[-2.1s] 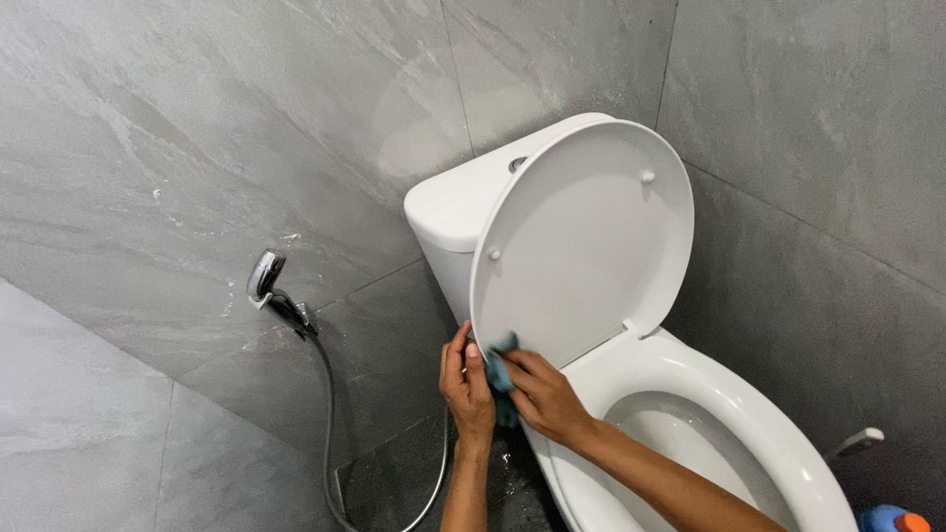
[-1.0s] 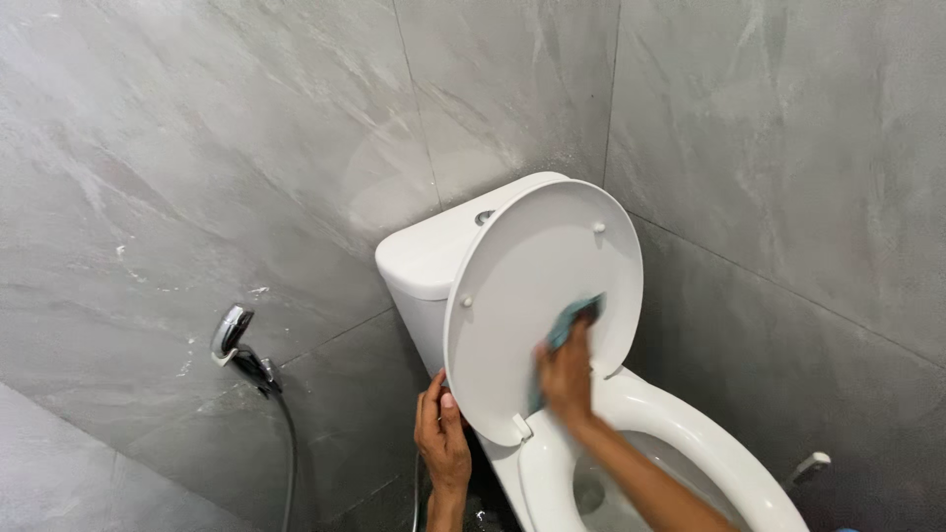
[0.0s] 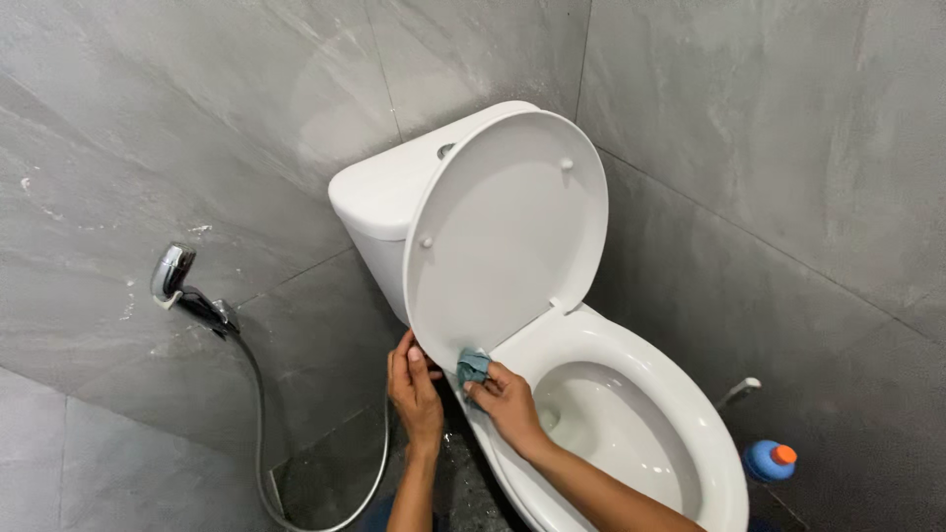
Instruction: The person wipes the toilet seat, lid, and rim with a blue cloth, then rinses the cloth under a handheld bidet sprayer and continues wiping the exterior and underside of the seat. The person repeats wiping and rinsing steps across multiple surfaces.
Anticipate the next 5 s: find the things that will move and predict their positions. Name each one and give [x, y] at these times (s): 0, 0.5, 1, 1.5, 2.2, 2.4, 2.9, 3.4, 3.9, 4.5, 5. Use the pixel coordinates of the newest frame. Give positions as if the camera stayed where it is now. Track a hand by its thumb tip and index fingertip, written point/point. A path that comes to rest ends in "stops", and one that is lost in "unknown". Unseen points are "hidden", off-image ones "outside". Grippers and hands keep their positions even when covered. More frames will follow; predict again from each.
blue cloth: [473, 368] [524, 451] [543, 444] [542, 482] [534, 461] [511, 419] [510, 358] [531, 321] [540, 336] [622, 341] [655, 380]
left hand: [417, 350]/[419, 330] [518, 461]/[522, 448] [511, 448]/[508, 444] [533, 484]/[522, 447] [508, 465]/[503, 453] [498, 449]/[490, 432] [509, 427]/[506, 412] [523, 382]/[520, 371] [513, 382]/[508, 367] stops
right hand: [465, 383]/[462, 366] [540, 429]/[528, 417] [568, 431]/[575, 396] [560, 499]/[553, 459] [546, 516]/[531, 460] [515, 458]/[507, 411] [513, 389]/[505, 353] [539, 325]/[537, 305] [549, 364]/[541, 329] [619, 370]/[625, 330] [657, 408]/[665, 371]

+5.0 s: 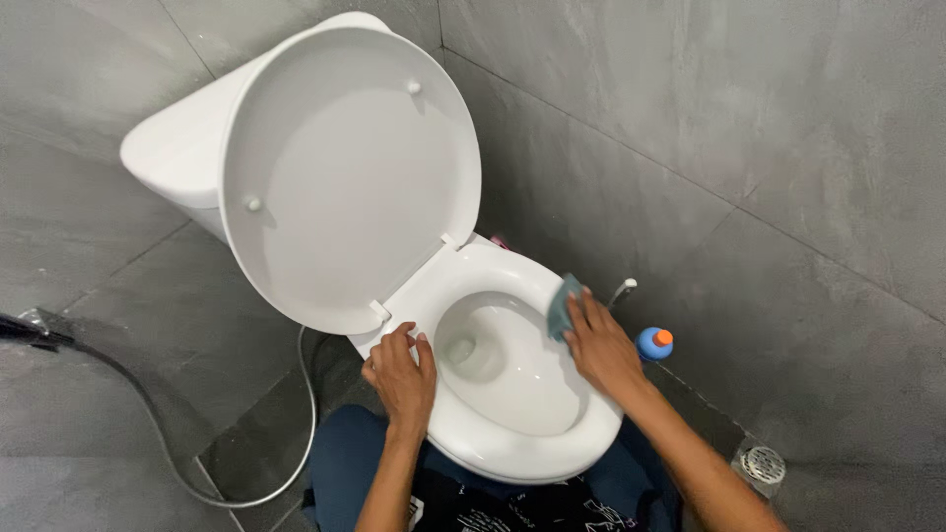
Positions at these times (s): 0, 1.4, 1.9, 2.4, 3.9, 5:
blue cloth: [565, 307] [469, 424] [490, 441] [408, 367] [570, 452] [575, 187]
white toilet seat: [511, 362] [511, 362] [511, 362] [511, 362] [511, 362] [466, 272]
left hand: [424, 339]/[414, 325] [379, 363]/[392, 358] [404, 392]/[414, 385] [371, 397]/[384, 388] [505, 452]/[492, 423] [443, 337]/[412, 310]
right hand: [568, 334]/[574, 297] [501, 466]/[455, 435] [514, 482]/[484, 437] [414, 405]/[396, 366] [594, 484]/[563, 451] [576, 216]/[579, 176]

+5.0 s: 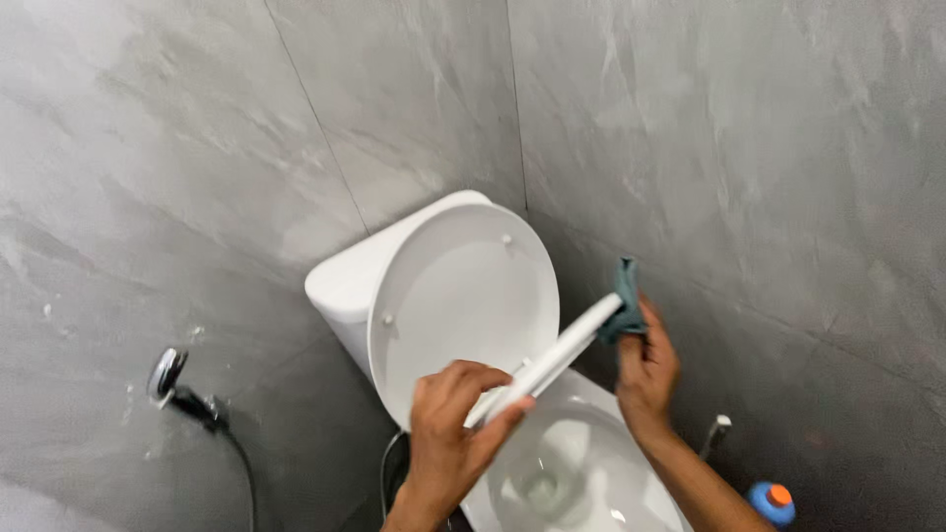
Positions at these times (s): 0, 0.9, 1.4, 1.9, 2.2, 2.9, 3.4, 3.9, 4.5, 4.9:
blue cloth: [625, 306] [436, 286] [479, 251] [423, 291] [428, 289] [425, 329] [426, 319] [440, 362] [464, 379] [466, 394]
white toilet seat: [541, 366] [451, 321] [481, 322] stops
left hand: [528, 404]/[507, 382] [399, 317]/[400, 284] [404, 332]/[405, 299] [401, 351]/[399, 321] [412, 372]/[405, 344] [412, 381]/[406, 354] stops
right hand: [627, 328]/[628, 298] [430, 327]/[417, 298] [496, 271]/[474, 244] [437, 317]/[420, 294] [445, 322]/[427, 297] [441, 362]/[421, 343] [437, 351]/[423, 341] [462, 378]/[446, 375] [483, 399]/[474, 394] [489, 410]/[476, 408]

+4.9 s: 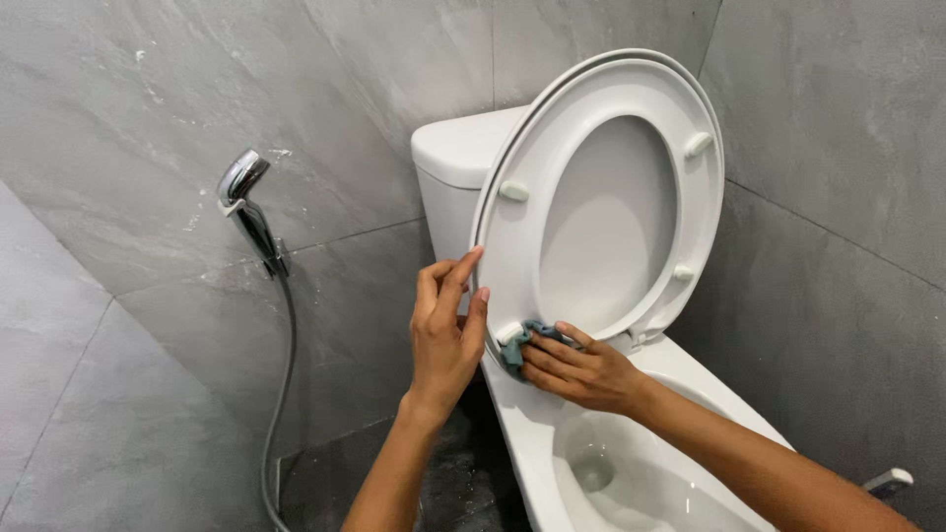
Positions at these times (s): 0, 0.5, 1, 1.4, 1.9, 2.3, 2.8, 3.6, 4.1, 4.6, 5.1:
blue cloth: [523, 347] [529, 336] [594, 355] [569, 364] [563, 371] [595, 377] [614, 372] [667, 313] [637, 349] [531, 364] [652, 319]
left hand: [485, 290]/[480, 249] [484, 291]/[478, 252] [487, 294]/[481, 252] [486, 295]/[480, 254] [489, 297]/[481, 255] [487, 297]/[478, 257] [490, 299]/[480, 258] [484, 301]/[474, 261] [484, 305]/[479, 260] stops
right hand: [544, 377]/[530, 368] [543, 357]/[543, 354] [611, 374]/[592, 362] [593, 377]/[574, 365] [576, 387]/[561, 371] [605, 394]/[586, 382] [633, 388]/[609, 370] [677, 302]/[682, 294] [653, 334]/[641, 330] [547, 350]/[538, 342] [649, 334]/[660, 315]

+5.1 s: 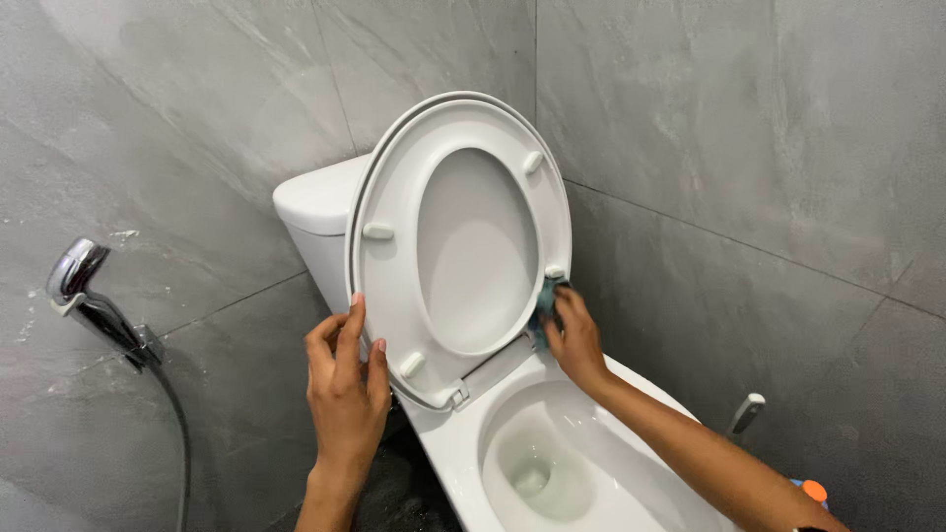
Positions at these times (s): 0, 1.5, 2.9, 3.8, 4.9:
blue cloth: [547, 307] [522, 205] [557, 264] [521, 178] [515, 207]
left hand: [381, 342]/[362, 299] [536, 306]/[532, 279] [532, 311]/[529, 290] stops
right hand: [548, 321]/[552, 302] [529, 241]/[523, 198] [562, 282]/[562, 269] [533, 188]/[533, 163] [521, 216]/[522, 191]

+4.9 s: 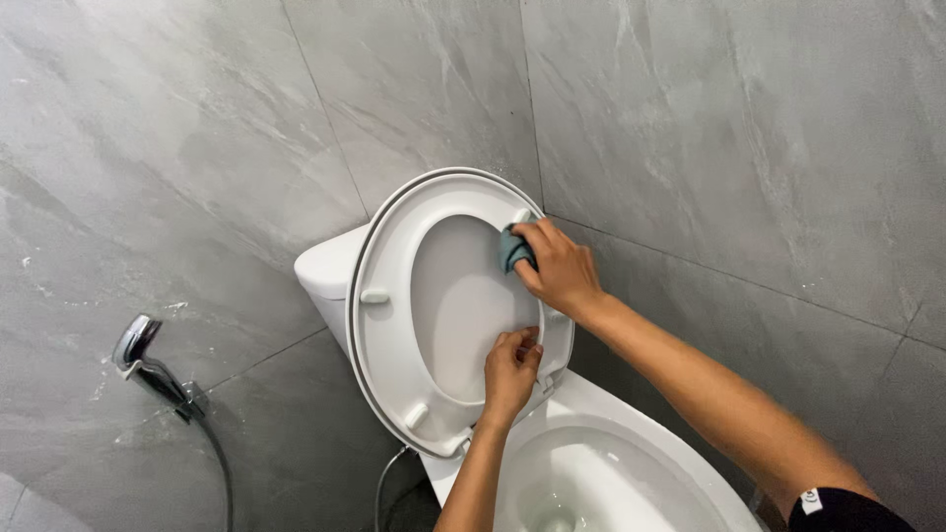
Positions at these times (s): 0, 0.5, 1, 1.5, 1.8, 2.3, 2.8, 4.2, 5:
blue cloth: [514, 248] [493, 237] [432, 218] [547, 307] [532, 361] [502, 399] [532, 417] [505, 527] outside
left hand: [540, 346]/[538, 329] [537, 347]/[536, 333] [536, 381]/[538, 360] [473, 393]/[475, 378] [468, 394]/[470, 383] [472, 397]/[464, 363] [454, 402]/[457, 400] [457, 475]/[457, 482] [501, 504]/[488, 513]
right hand: [520, 256]/[520, 233] [502, 262]/[500, 223] [456, 246]/[425, 219] [551, 331]/[544, 307] [538, 378]/[527, 356] [508, 375]/[497, 374] [526, 406]/[513, 396] outside outside

